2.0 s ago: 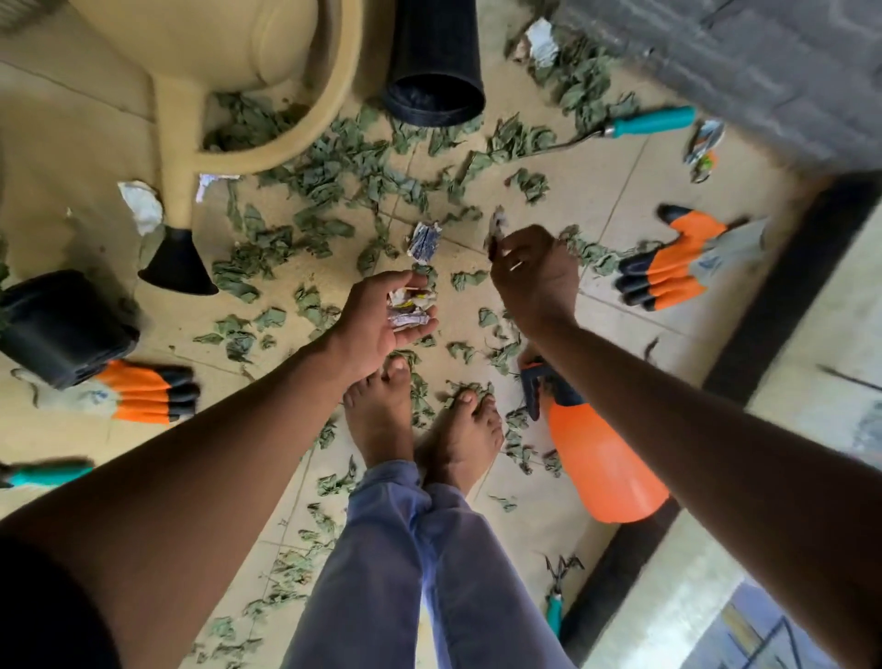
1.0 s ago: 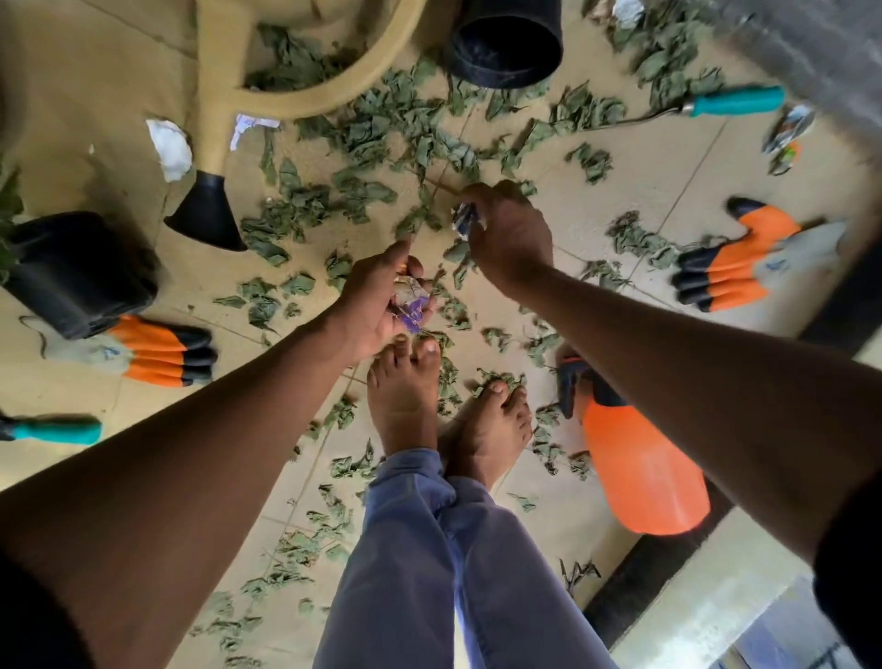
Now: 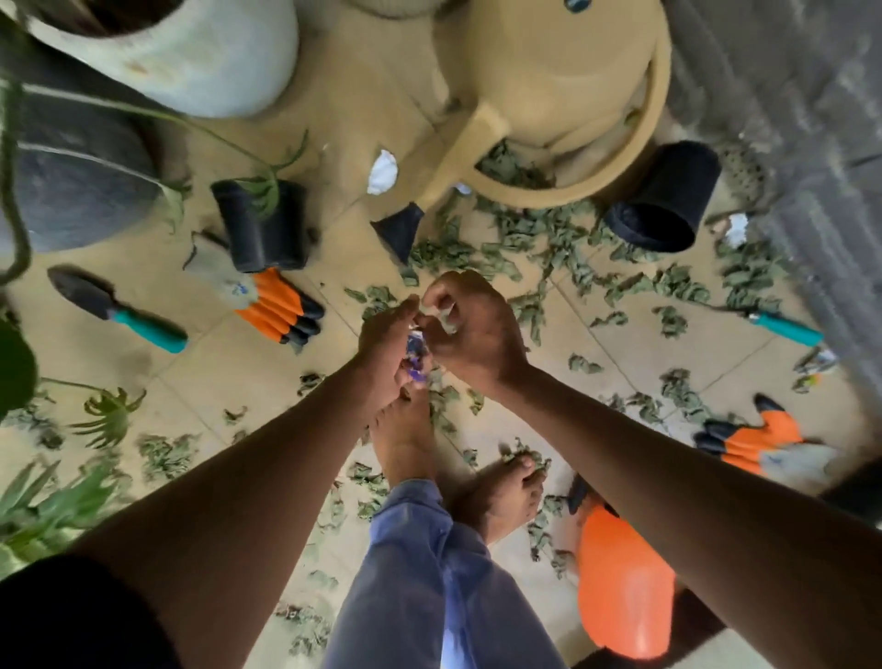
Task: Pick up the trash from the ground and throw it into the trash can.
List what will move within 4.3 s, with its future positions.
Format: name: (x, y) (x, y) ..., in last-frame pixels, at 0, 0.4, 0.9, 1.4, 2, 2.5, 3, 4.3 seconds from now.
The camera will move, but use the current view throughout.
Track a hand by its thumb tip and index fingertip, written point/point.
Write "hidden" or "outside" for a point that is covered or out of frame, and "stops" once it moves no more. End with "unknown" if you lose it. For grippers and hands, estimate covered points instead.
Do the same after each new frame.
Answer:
bunch of crumpled wrappers and paper: (415, 356) (344, 335) (334, 332) (372, 349) (384, 353) (393, 364) (401, 386) (466, 446)
silver foil wrapper: (415, 345) (344, 328) (333, 324) hidden hidden hidden hidden hidden
white paper scrap: (383, 172) (369, 189) (337, 209) (371, 345) (385, 345) (399, 357) (406, 376) (459, 420)
white and purple wrapper: (462, 189) (462, 189) (462, 189) (462, 189) (430, 169) hidden hidden (552, 430)
left hand: (412, 307)/(430, 324) (345, 287)/(348, 312) (332, 285)/(343, 311) (370, 309)/(380, 327) (389, 311)/(389, 332) (402, 320)/(404, 344) (411, 343)/(411, 367) (477, 398)/(487, 425)
right hand: (427, 318)/(428, 309) (373, 190)/(356, 168) (338, 201)/(326, 182) (407, 310)/(394, 294) (442, 229)/(460, 188) (432, 219)/(446, 178) (490, 320)/(470, 298) (561, 430)/(566, 424)

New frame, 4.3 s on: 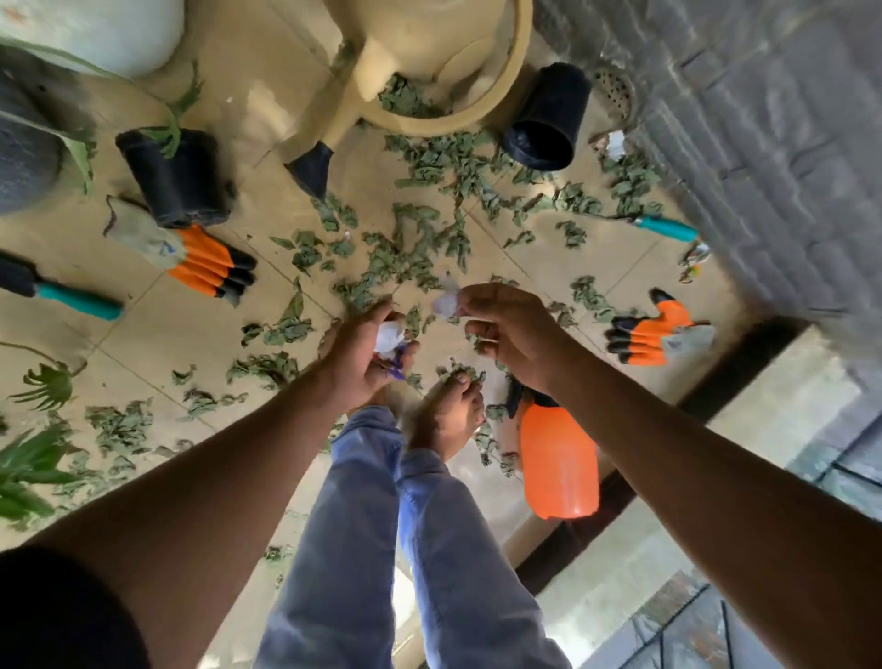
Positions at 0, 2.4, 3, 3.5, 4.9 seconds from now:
bunch of crumpled wrappers and paper: (391, 345) (551, 286) (520, 260) (517, 257) hidden
white and purple wrapper: (446, 301) (573, 276) hidden hidden hidden
silver and orange wrapper: (695, 258) (633, 278) hidden hidden hidden
left hand: (394, 302)/(408, 325) (580, 260)/(577, 275) (542, 233)/(537, 248) (542, 221)/(537, 242) unknown
right hand: (463, 311)/(464, 302) (643, 284)/(641, 288) (595, 218)/(594, 195) (606, 195)/(607, 166) (399, 283)/(395, 260)

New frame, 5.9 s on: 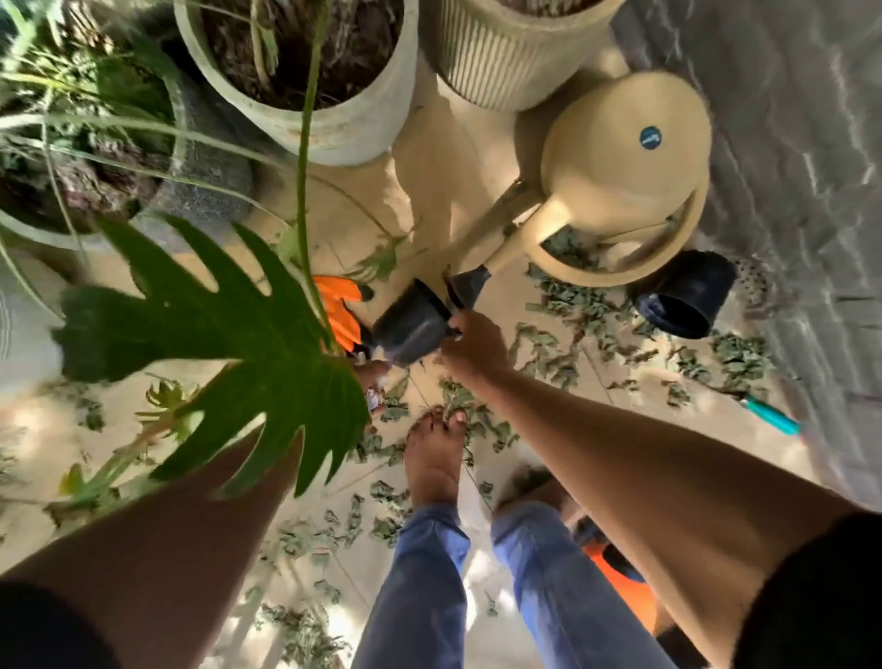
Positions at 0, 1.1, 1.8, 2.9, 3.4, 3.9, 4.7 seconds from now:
bunch of crumpled wrappers and paper: (373, 399) (413, 542) outside outside outside outside outside
black plastic pot: (412, 323) (442, 367) (442, 367) hidden hidden hidden hidden
left hand: (408, 382)/(420, 385) (357, 598)/(367, 641) outside outside outside outside outside
right hand: (447, 340)/(445, 331) (363, 617)/(370, 604) outside outside outside outside outside

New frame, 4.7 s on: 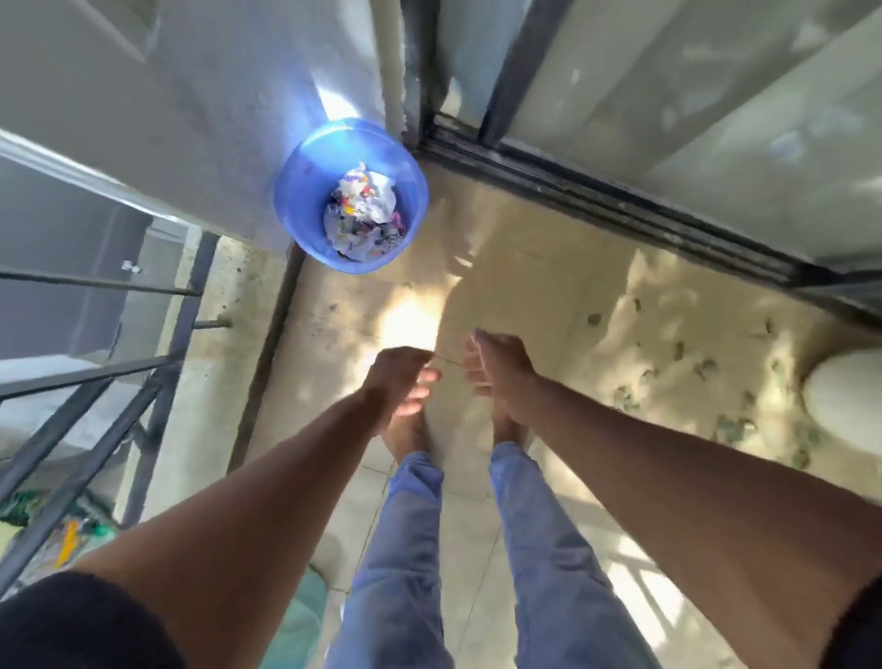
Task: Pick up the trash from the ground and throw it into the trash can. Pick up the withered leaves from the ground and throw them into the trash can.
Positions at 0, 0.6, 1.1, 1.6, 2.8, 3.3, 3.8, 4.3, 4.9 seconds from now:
handful of withered green leaves: hidden hidden hidden hidden (623, 472) (599, 456) (610, 463) (616, 439) (575, 422)
left hand: (429, 358)/(437, 363) (560, 458)/(561, 468) (657, 538)/(643, 536) (646, 500)/(638, 499) (625, 458)/(636, 472) (607, 442)/(615, 458) (617, 448)/(625, 466) (621, 429)/(636, 444) (583, 414)/(589, 421)
right hand: (471, 337)/(465, 353) (591, 501)/(588, 496) (688, 563)/(681, 553) (665, 513)/(682, 510) (656, 491)/(657, 477) (638, 465)/(655, 455) (649, 473)/(650, 467) (644, 459)/(647, 441) (609, 435)/(607, 413)

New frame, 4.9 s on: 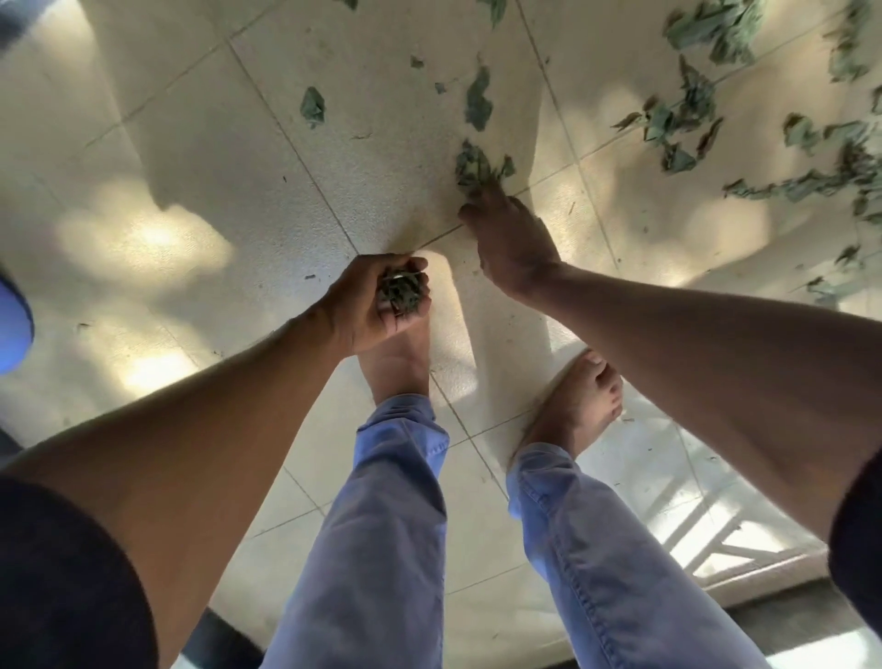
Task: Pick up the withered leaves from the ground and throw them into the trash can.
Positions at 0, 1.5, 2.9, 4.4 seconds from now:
handful of withered green leaves: (401, 291) (397, 266) (384, 236) (318, 218)
left hand: (409, 266)/(419, 270) (404, 229)/(415, 242) (391, 219)/(399, 209) (347, 246)/(360, 233)
right hand: (492, 245)/(464, 215) (491, 210)/(492, 204) (399, 196)/(392, 192) (317, 110)/(283, 79)

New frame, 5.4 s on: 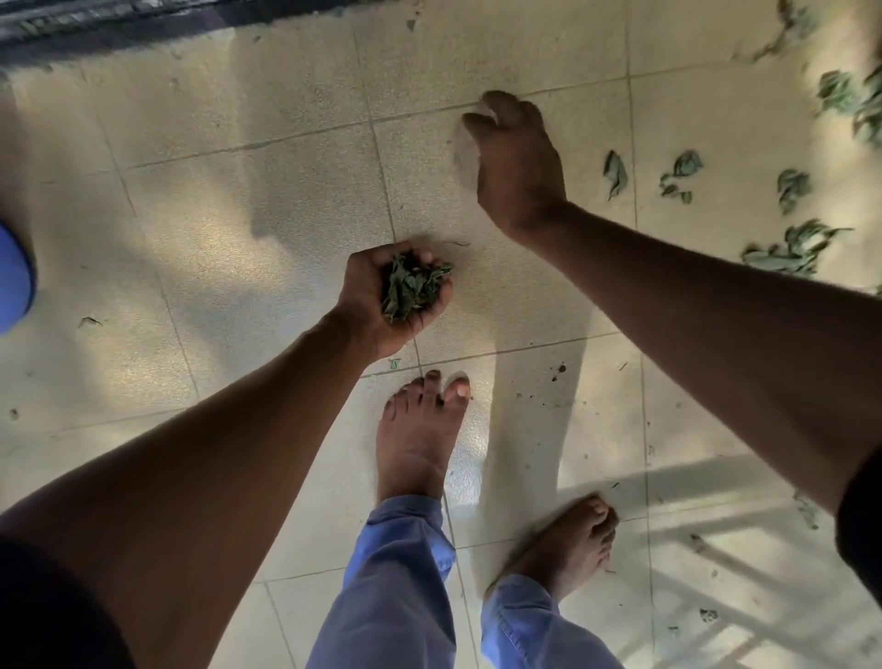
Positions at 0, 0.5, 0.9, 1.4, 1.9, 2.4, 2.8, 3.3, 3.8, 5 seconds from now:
handful of withered green leaves: (412, 286) (428, 295) (467, 309) (517, 327) (549, 366) (641, 404) (636, 395) (629, 411) (687, 461) (685, 441)
left hand: (415, 245)/(425, 251) (434, 265)/(447, 273) unknown
right hand: (507, 169)/(476, 123) (500, 220)/(480, 214) (558, 279)/(536, 264) (641, 219)/(611, 187) (622, 372)/(624, 368) (683, 417)/(662, 419) (754, 399)/(735, 362) (720, 389)/(706, 362) (685, 501)/(698, 498) (748, 426)/(737, 411)

